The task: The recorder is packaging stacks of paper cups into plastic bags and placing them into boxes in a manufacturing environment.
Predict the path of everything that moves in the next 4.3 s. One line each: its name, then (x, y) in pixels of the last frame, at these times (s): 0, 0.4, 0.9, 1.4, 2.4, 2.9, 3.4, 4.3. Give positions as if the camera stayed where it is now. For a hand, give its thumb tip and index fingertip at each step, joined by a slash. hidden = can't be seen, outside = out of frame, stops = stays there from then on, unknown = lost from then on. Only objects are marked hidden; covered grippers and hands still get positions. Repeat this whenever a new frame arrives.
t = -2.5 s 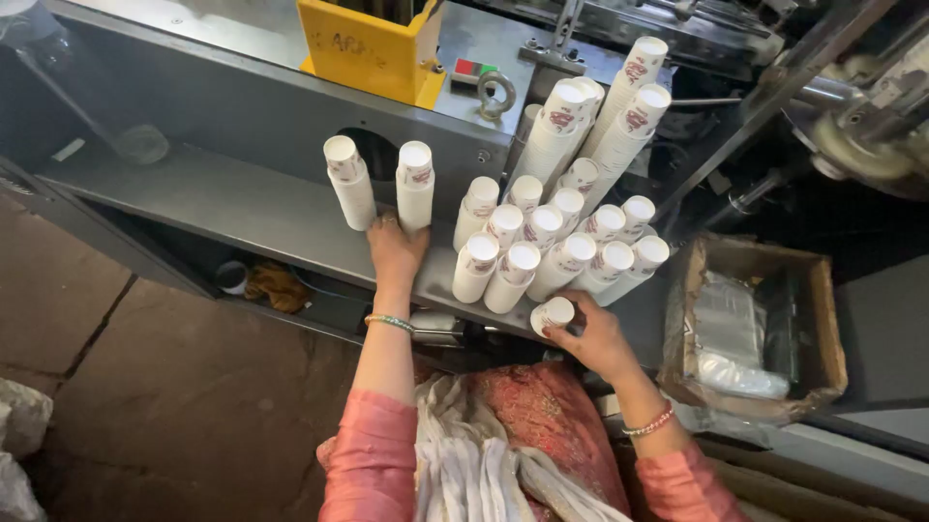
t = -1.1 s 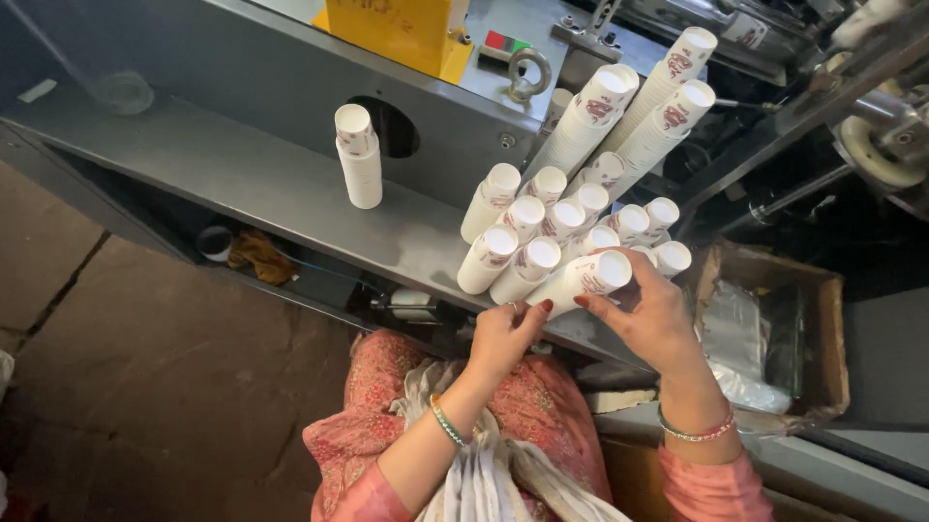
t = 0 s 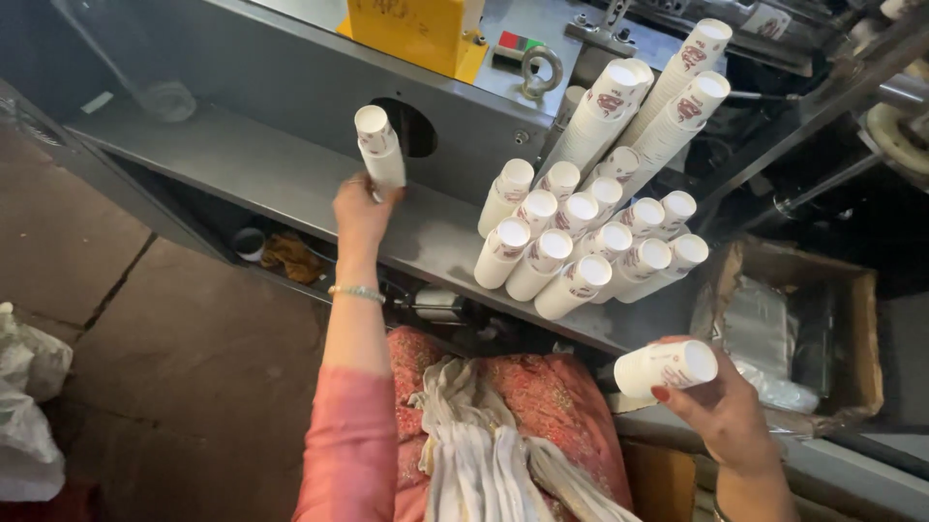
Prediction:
stack of white paper cups: (380, 151) (401, 181) (592, 331) (603, 308) (599, 305) (640, 307) stops
short stack of paper cups: (665, 368) (672, 370) (705, 318) (653, 293) (671, 292) (602, 382) (456, 233) (464, 230)
clear plastic bag: hidden hidden hidden hidden hidden hidden (765, 313) (692, 439)
left hand: (398, 187)/(377, 180) (414, 224)/(388, 209) (576, 374)/(563, 333) (571, 336)/(561, 326) (595, 319)/(590, 338) (595, 416)/(591, 376) (466, 253)/(438, 240) (632, 384)/(612, 396)
right hand: (661, 392)/(668, 346) (664, 394)/(669, 349) (697, 340)/(702, 287) (619, 321)/(643, 277) (633, 321)/(657, 272) (626, 400)/(623, 379) (746, 338)/(746, 335) (693, 394)/(671, 381)

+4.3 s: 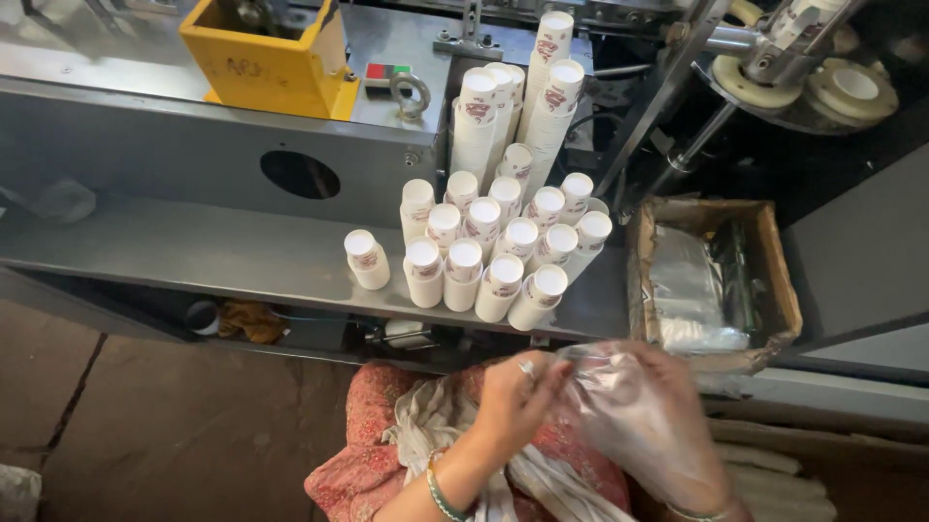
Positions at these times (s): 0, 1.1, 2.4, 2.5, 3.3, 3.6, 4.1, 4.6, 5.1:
stack of white paper cups: (539, 297) (539, 297) (696, 431) (759, 479) hidden hidden hidden hidden hidden
stack of white paper cups: (552, 249) (552, 249) (552, 249) (552, 249) (552, 249) (552, 249) (539, 259) (529, 290) (529, 290)
clear plastic bag: (621, 406) (593, 344) (695, 421) (754, 472) hidden hidden hidden hidden hidden
clear plastic bag: hidden hidden hidden hidden (668, 279) (595, 391) (542, 436) (579, 414) (571, 420)
left hand: (558, 368)/(544, 384) (535, 312)/(542, 311) (580, 372)/(582, 371) (557, 352)/(559, 351) (567, 327)/(565, 329) (576, 342)/(581, 321) (548, 380)/(523, 380) (539, 372)/(561, 347) (542, 364)/(538, 392)
right hand: (614, 363)/(594, 355) (572, 265)/(570, 264) (673, 429)/(686, 417) (708, 425)/(718, 416) (686, 292)/(679, 286) (628, 374)/(621, 371) (549, 258)/(554, 226) (555, 366)/(545, 343) (558, 380)/(559, 378)

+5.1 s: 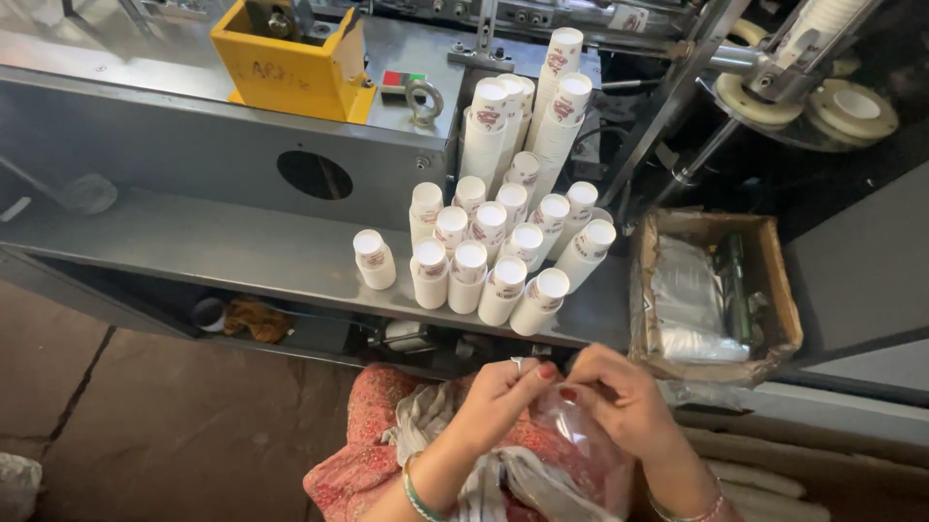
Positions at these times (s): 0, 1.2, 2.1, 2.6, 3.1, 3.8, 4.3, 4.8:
stack of white paper cups: (540, 302) (553, 436) hidden hidden hidden hidden hidden hidden
stack of white paper cups: (585, 254) (585, 254) (585, 254) (585, 254) (585, 254) (544, 295) stops
clear plastic bag: (578, 435) (554, 424) hidden hidden hidden hidden hidden hidden
clear plastic bag: hidden hidden hidden (694, 297) (572, 399) (553, 440) (538, 414) (574, 440)
left hand: (550, 377)/(546, 406) (532, 326)/(534, 320) (570, 381)/(571, 381) (560, 370)/(565, 373) (571, 353)/(567, 360) (558, 384)/(559, 379) (535, 361)/(544, 341) (569, 407)/(557, 407)
right hand: (566, 395)/(567, 392) (561, 336)/(560, 332) (712, 344)/(714, 347) (692, 293)/(693, 289) (609, 397)/(607, 400) (554, 301)/(573, 275) (583, 380)/(577, 387) (553, 367)/(553, 364)

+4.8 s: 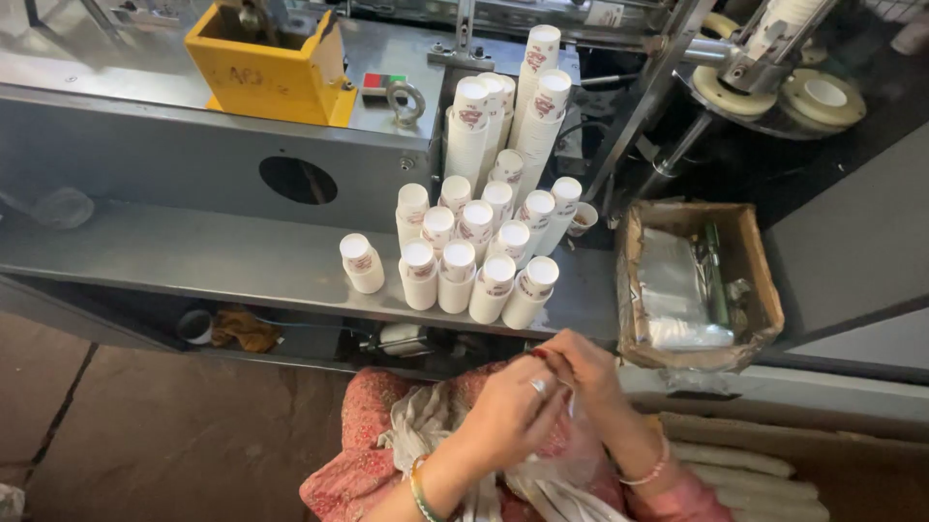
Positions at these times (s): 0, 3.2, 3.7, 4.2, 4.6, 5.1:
clear plastic bag: hidden hidden (687, 265) (677, 336) (627, 390) (557, 379)
right hand: (544, 357)/(544, 355) (775, 280)/(769, 284) (673, 284)/(671, 279) (722, 348)/(716, 339) (605, 359)/(598, 334) (565, 354)/(574, 359)

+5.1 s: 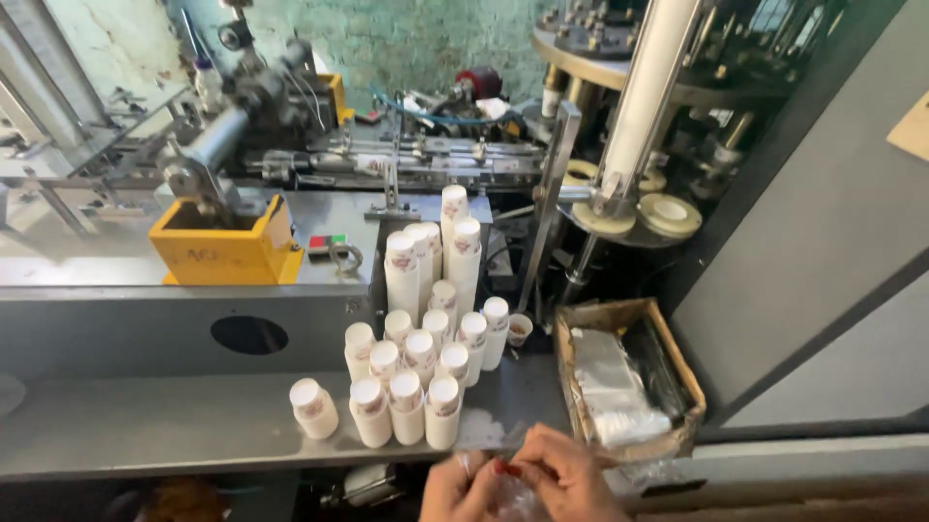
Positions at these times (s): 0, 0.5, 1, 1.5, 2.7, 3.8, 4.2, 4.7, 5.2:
stack of white paper cups: (443, 410) (443, 410) (453, 473) outside hidden hidden hidden hidden hidden
stack of white paper cups: (453, 365) (453, 365) (453, 365) (453, 365) (443, 412) (454, 409) stops
stack of white paper cups: (472, 342) (472, 342) (472, 342) (472, 342) (472, 342) (485, 423) (482, 423) (490, 411) (490, 411)
clear plastic bag: (511, 500) (492, 449) (450, 474) outside hidden hidden hidden hidden hidden
left hand: (498, 466)/(500, 478) (438, 430)/(442, 426) (440, 459)/(446, 457) (499, 473)/(510, 461) (421, 403)/(416, 403) (463, 453)/(462, 453) (473, 461)/(467, 465) (479, 469)/(475, 467) (495, 479)/(488, 479)
right hand: (511, 471)/(520, 475) (485, 403)/(483, 398) (477, 437)/(476, 422) (532, 439)/(526, 431) (445, 409)/(449, 386) (499, 423)/(509, 406) (498, 422)/(500, 399) (623, 360)/(616, 356) (599, 371)/(595, 366)

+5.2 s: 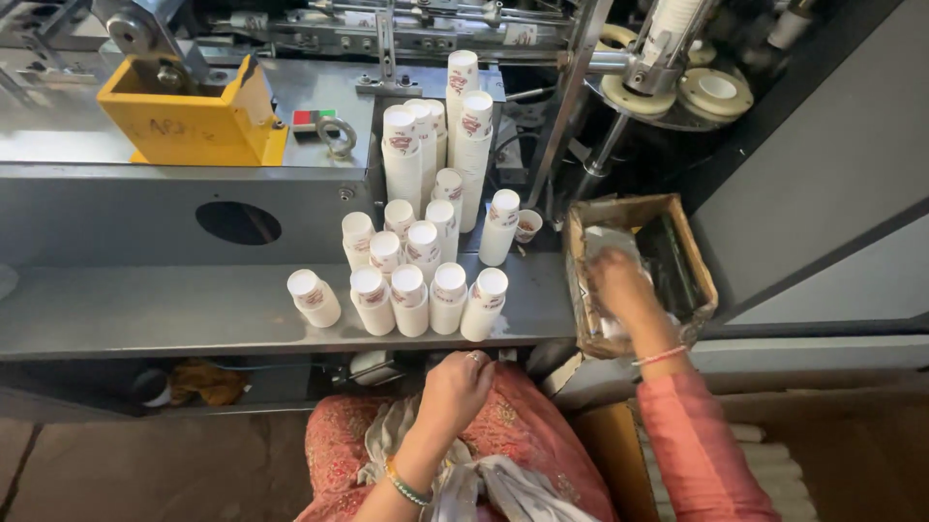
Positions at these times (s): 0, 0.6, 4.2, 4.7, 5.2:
clear plastic bag: (607, 254) (601, 279) hidden hidden hidden
clear plastic bag: hidden hidden hidden (621, 255) (639, 315)
left hand: (491, 366)/(484, 366) (522, 345)/(514, 342) unknown
right hand: (603, 266)/(599, 261) (640, 277)/(634, 268) (655, 370)/(665, 373) (621, 276)/(619, 272) (653, 332)/(656, 324)

